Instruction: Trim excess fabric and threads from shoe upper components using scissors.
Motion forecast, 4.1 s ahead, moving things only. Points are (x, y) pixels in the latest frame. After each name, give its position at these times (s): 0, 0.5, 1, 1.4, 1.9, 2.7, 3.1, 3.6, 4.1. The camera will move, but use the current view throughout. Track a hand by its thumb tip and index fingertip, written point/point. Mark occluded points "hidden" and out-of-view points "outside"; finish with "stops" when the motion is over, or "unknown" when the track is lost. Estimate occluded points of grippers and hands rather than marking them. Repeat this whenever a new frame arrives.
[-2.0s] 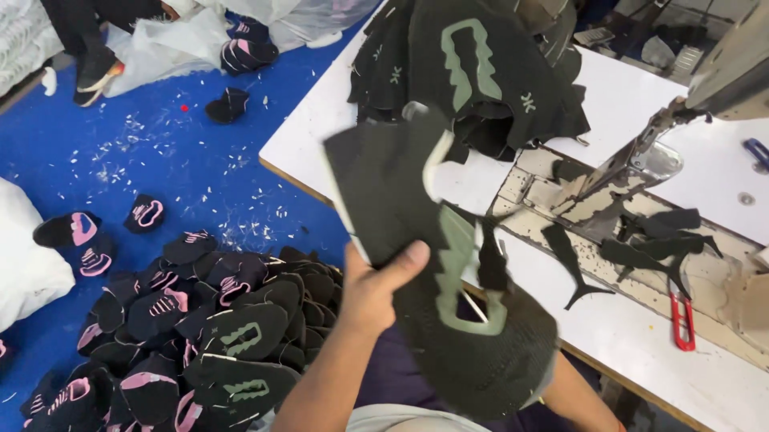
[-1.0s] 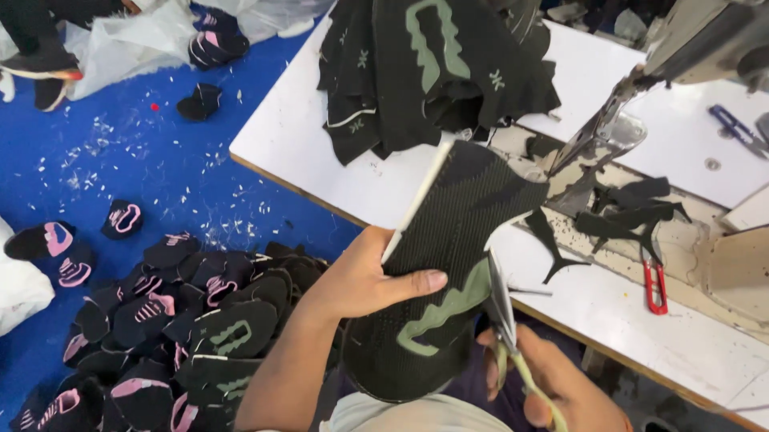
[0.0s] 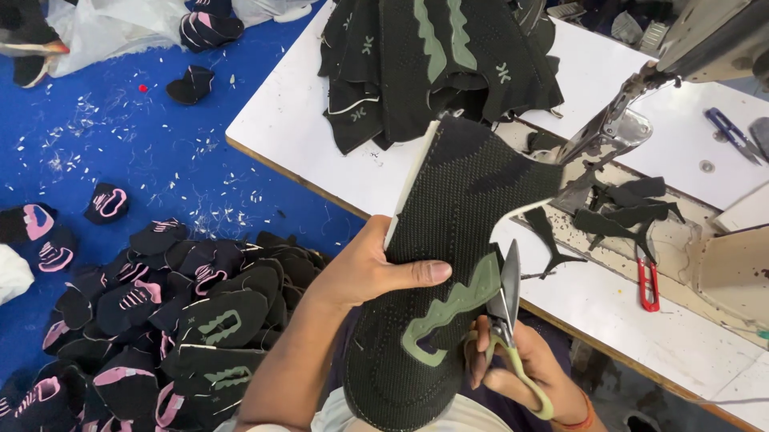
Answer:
black shoe upper with green trim: (439, 270) (438, 272) (442, 269) (443, 267) (250, 235) (251, 378) stops
scissors with pale green handles: (505, 334) (498, 332) (495, 332) (495, 329) (546, 314) (529, 263) (530, 258) (521, 280) (531, 256)
Y-shaped black fabric scrap: hidden hidden hidden hidden hidden (447, 239) (437, 243) (535, 209) (658, 167)
left hand: (446, 272)/(454, 240) (446, 274)/(455, 237) (450, 274)/(459, 233) (453, 271)/(461, 228) (186, 228)/(185, 223) (220, 364)/(198, 362) (433, 255)/(433, 234) (643, 225)/(660, 204) (423, 89)/(375, 54)
right hand: (500, 374)/(479, 342) (469, 355)/(476, 346) (466, 359)/(475, 348) (473, 370)/(479, 356) (513, 336)/(520, 324) (509, 288)/(511, 275) (508, 287)/(509, 272) (505, 283)/(505, 281) (512, 279)/(512, 265)

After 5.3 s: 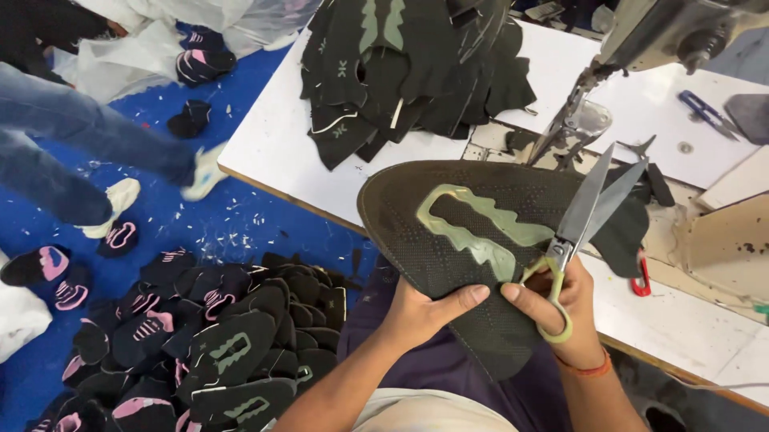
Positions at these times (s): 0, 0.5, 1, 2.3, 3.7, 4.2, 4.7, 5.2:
scissors with pale green handles: (560, 250) (539, 266) (504, 295) (488, 303) (489, 348) (493, 348) stops
black shoe upper with green trim: (481, 234) (444, 213) (419, 219) (412, 226) (438, 229) (457, 238) (458, 240) (449, 236)
left hand: (481, 291)/(480, 267) (453, 270)/(446, 233) (453, 288)/(449, 261) (425, 280)/(422, 259) (433, 286)/(427, 259) (445, 295)/(441, 268) (447, 298)/(443, 270) (441, 296)/(437, 268)
right hand: (509, 292)/(525, 268) (514, 315)/(508, 268) (474, 350)/(465, 322) (470, 379)/(461, 357) (468, 395)/(467, 369) (473, 401)/(466, 367) (478, 401)/(468, 368) (478, 394)/(476, 376)

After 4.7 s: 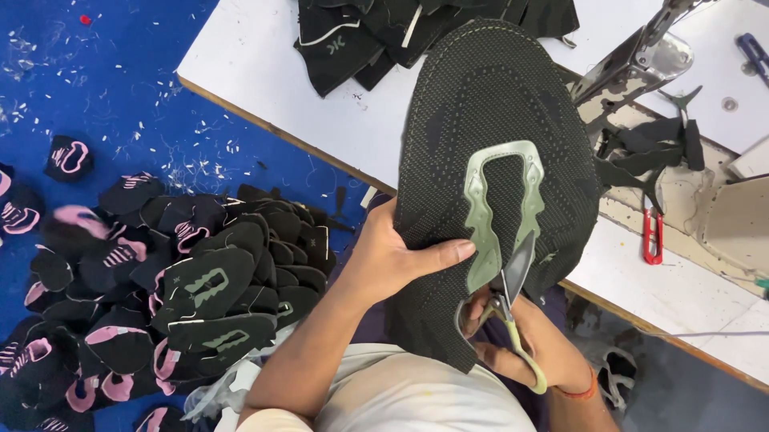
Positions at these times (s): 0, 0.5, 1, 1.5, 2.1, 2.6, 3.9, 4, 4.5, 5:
scissors with pale green handles: (503, 302) (502, 302) (501, 291) (488, 314) (508, 306) (507, 309) (503, 305) (508, 309) (520, 288) (527, 309)
black shoe upper with green trim: (499, 186) (488, 181) (489, 176) (475, 177) (499, 199) (504, 198) (500, 215) (508, 216) (509, 207) (515, 230)
left hand: (465, 250)/(460, 218) (458, 248)/(454, 215) (460, 240)/(449, 193) (453, 220)/(442, 192) (473, 249)/(471, 216) (475, 251)/(473, 222) (474, 262)/(474, 228) (481, 265)/(480, 231) (485, 248)/(480, 223) (495, 258)/(495, 224)
right hand: (482, 351)/(474, 319) (481, 343)/(481, 326) (482, 329)/(484, 318) (467, 364)/(464, 340) (488, 346)/(482, 320) (492, 341)/(487, 331) (485, 332)/(484, 320) (488, 335)/(491, 321) (497, 337)/(485, 300) (508, 344)/(497, 329)

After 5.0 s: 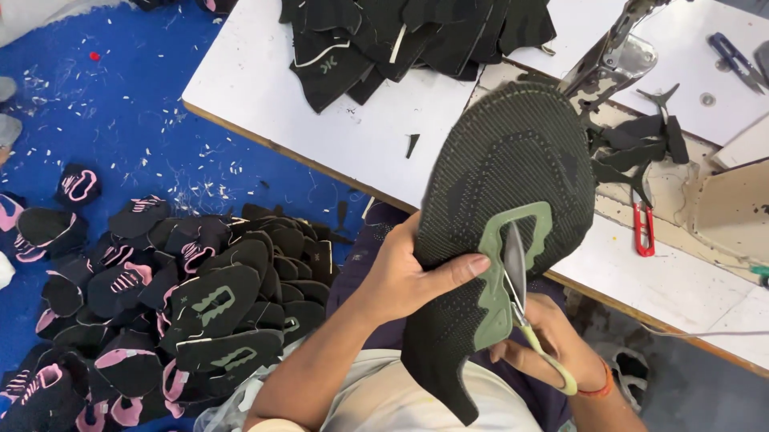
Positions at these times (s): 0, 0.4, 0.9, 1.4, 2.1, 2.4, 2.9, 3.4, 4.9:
scissors with pale green handles: (519, 312) (514, 309) (512, 254) (517, 247) (510, 280) (510, 277) (499, 272) (480, 254) (492, 236)
black shoe upper with green trim: (499, 234) (500, 244) (483, 225) (484, 226) (474, 240) (478, 249) (487, 238) (475, 211) (466, 226)
left hand: (481, 261)/(481, 230) (481, 265)/(480, 203) (482, 254)/(474, 217) (471, 236)/(465, 210) (473, 248)/(473, 217) (473, 250)/(476, 215) (454, 244)/(450, 209) (416, 224)/(413, 184) (446, 243)/(435, 208)
right hand: (502, 347)/(491, 333) (490, 357)/(479, 307) (486, 323)/(475, 285) (490, 325)/(477, 269) (494, 330)/(480, 291) (489, 337)/(470, 279) (490, 322)/(484, 291) (476, 306)/(475, 263) (433, 300)/(429, 264)

